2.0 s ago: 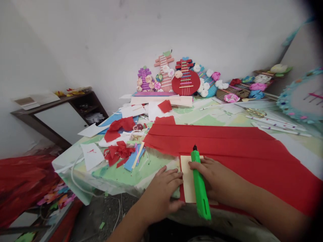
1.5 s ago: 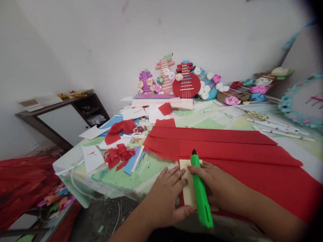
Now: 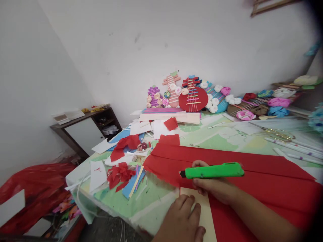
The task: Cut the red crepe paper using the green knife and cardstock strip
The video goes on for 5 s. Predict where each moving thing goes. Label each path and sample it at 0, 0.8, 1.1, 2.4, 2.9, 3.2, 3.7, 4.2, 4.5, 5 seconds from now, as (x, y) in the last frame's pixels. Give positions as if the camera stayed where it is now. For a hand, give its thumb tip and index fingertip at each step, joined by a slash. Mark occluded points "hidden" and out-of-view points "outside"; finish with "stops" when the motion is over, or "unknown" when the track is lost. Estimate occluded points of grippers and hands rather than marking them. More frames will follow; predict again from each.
left hand: (206, 231)/(199, 205) (206, 230)/(200, 205) (207, 231)/(201, 207) (206, 236)/(200, 207) (207, 238)/(200, 207) (206, 237)/(200, 206) (206, 235)/(200, 206) (205, 237)/(200, 208) stops

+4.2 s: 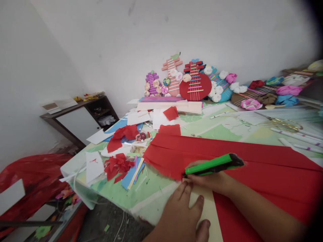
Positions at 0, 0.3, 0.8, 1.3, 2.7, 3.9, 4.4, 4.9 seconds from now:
green utility knife: (212, 165) (213, 164) (213, 165) (217, 165) (220, 157) (218, 167) (215, 166) (214, 167)
left hand: (208, 227)/(202, 198) (208, 226)/(202, 198) (209, 227)/(203, 198) (208, 226)/(202, 199) (213, 227)/(207, 199) (212, 233)/(205, 199) stops
right hand: (188, 174)/(193, 181) (188, 175)/(193, 182) (188, 175)/(192, 182) (190, 173)/(194, 180) (193, 166)/(192, 167) (190, 174)/(190, 176) (189, 175)/(189, 180) (190, 177)/(190, 180)

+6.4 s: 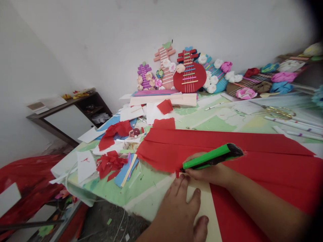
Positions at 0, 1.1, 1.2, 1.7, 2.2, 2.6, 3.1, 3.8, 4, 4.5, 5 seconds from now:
right hand: (185, 169)/(188, 175) (186, 171)/(190, 177) (186, 171)/(191, 177) (186, 170)/(193, 176) (187, 170)/(196, 175) stops

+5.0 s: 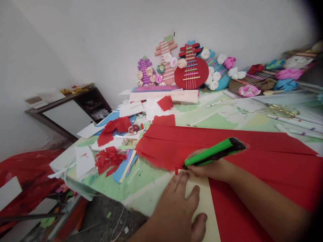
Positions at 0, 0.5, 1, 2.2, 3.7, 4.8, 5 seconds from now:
green utility knife: (215, 152) (219, 142) (219, 156) (222, 156) stops
right hand: (188, 166)/(195, 171) (191, 152)/(192, 157) (188, 167)/(192, 171) (191, 166)/(196, 172) (191, 166)/(196, 173) stops

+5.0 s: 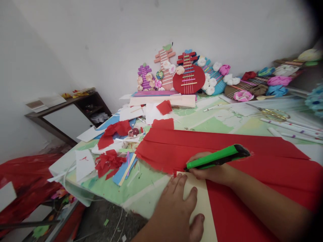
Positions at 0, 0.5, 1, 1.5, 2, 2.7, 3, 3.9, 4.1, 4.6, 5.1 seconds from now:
green utility knife: (218, 157) (219, 158) (218, 160) (220, 156) (220, 156) (221, 159) (220, 158) (219, 158) (220, 159) (220, 152) (242, 153)
right hand: (191, 169)/(194, 174) (193, 170)/(194, 174) (193, 171)/(193, 174) (194, 171)/(195, 173) (194, 170)/(196, 173) (194, 172)/(194, 175) (192, 171)/(192, 173) (191, 171)/(190, 173) (191, 171)/(189, 173) (191, 165)/(190, 167) (201, 165)/(201, 167)

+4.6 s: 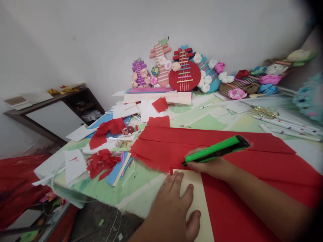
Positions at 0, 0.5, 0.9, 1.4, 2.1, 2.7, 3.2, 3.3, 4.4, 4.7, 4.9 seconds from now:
green utility knife: (216, 149) (237, 150) (222, 158) (221, 158) (221, 160) (223, 159) (223, 161) (223, 160) (226, 159) (240, 160) (225, 160)
left hand: (197, 213)/(193, 188) (197, 214)/(194, 188) (200, 216)/(193, 187) (199, 216)/(193, 188) (199, 215)/(193, 187) (200, 216)/(194, 187) (199, 217)/(194, 188) (199, 217)/(194, 188) (201, 215)/(191, 180) stops
right hand: (187, 163)/(187, 165) (197, 162)/(198, 165) (190, 166)/(189, 168) (189, 167)/(187, 168) (189, 167)/(187, 169) (190, 169)/(187, 169) (190, 169)/(188, 171) (191, 169)/(188, 171) (194, 170)/(191, 171) (195, 164)/(193, 164) (192, 167)/(190, 169)

